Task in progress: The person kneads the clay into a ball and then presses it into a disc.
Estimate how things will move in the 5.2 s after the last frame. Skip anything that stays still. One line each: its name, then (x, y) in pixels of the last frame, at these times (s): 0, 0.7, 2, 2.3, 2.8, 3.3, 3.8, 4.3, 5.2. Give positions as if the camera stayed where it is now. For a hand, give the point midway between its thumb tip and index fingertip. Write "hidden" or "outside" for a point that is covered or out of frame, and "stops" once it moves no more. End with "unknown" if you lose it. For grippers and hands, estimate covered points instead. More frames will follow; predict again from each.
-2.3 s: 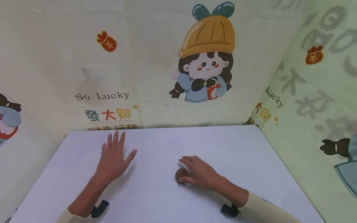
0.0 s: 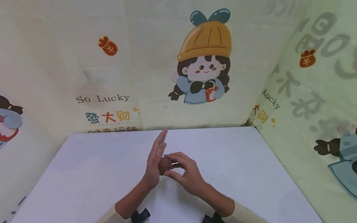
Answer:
brown clay ball: (165, 166) (166, 165) (179, 161) (180, 161) (178, 161) (175, 162) (172, 161) (173, 160) (182, 161)
left hand: (162, 141) (160, 140) (173, 147) (174, 149) (171, 143) (166, 138) (161, 133) (164, 134) (178, 145)
right hand: (163, 166) (167, 159) (190, 135) (190, 132) (184, 138) (181, 143) (178, 148) (179, 147) (187, 135)

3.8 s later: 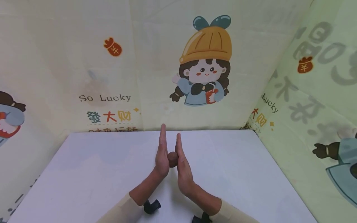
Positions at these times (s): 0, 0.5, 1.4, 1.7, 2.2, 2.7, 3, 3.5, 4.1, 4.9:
brown clay ball: (172, 160) (173, 159) (182, 160) (184, 159) (182, 159) (178, 158) (175, 158) (174, 156) (175, 159) (180, 159)
left hand: (162, 132) (165, 133) (179, 144) (179, 146) (174, 145) (168, 138) (165, 133) (160, 129) (170, 135) (176, 140)
right hand: (179, 147) (179, 145) (188, 134) (189, 131) (187, 132) (182, 137) (180, 140) (179, 144) (177, 146) (184, 136)

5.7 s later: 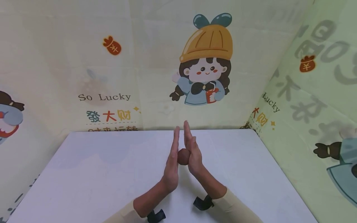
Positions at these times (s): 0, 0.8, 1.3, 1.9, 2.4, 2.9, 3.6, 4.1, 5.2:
brown clay ball: (184, 157) (175, 152) (179, 151) (184, 153) (184, 153) (181, 151) (173, 149) (175, 151) (186, 155)
left hand: (175, 141) (164, 124) (170, 127) (177, 135) (178, 133) (172, 127) (158, 117) (163, 122) (180, 139)
right hand: (189, 131) (181, 137) (188, 134) (193, 129) (192, 128) (189, 131) (181, 141) (183, 139) (195, 126)

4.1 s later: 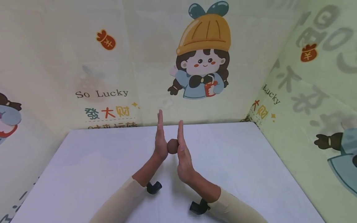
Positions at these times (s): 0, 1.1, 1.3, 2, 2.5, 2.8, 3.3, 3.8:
brown clay ball: (173, 146) (184, 150) (183, 150) (177, 149) (173, 148) (174, 148) (179, 150) (183, 149)
left hand: (160, 118) (178, 135) (176, 134) (164, 124) (160, 120) (166, 122) (174, 130) (178, 133)
right hand: (180, 134) (192, 120) (191, 122) (183, 130) (179, 134) (181, 132) (186, 127) (191, 120)

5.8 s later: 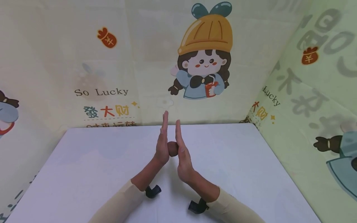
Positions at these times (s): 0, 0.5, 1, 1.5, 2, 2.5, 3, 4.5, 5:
brown clay ball: (173, 149) (178, 149) (182, 147) (179, 149) (175, 150) (170, 149) (176, 151) (172, 149) (170, 149)
left hand: (164, 121) (173, 129) (177, 134) (170, 129) (161, 123) (156, 118) (171, 127) (159, 120) (154, 117)
right hand: (179, 135) (185, 125) (191, 117) (186, 124) (180, 132) (179, 136) (184, 129) (179, 130) (179, 137)

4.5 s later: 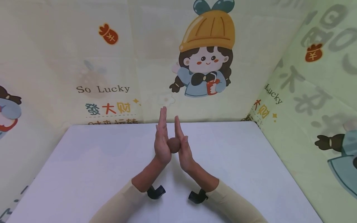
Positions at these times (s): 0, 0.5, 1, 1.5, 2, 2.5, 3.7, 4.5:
left hand: (160, 117) (155, 113) (166, 119) (174, 128) (173, 126) (163, 118) (156, 110) (177, 128)
right hand: (180, 127) (180, 133) (182, 131) (186, 124) (185, 117) unknown

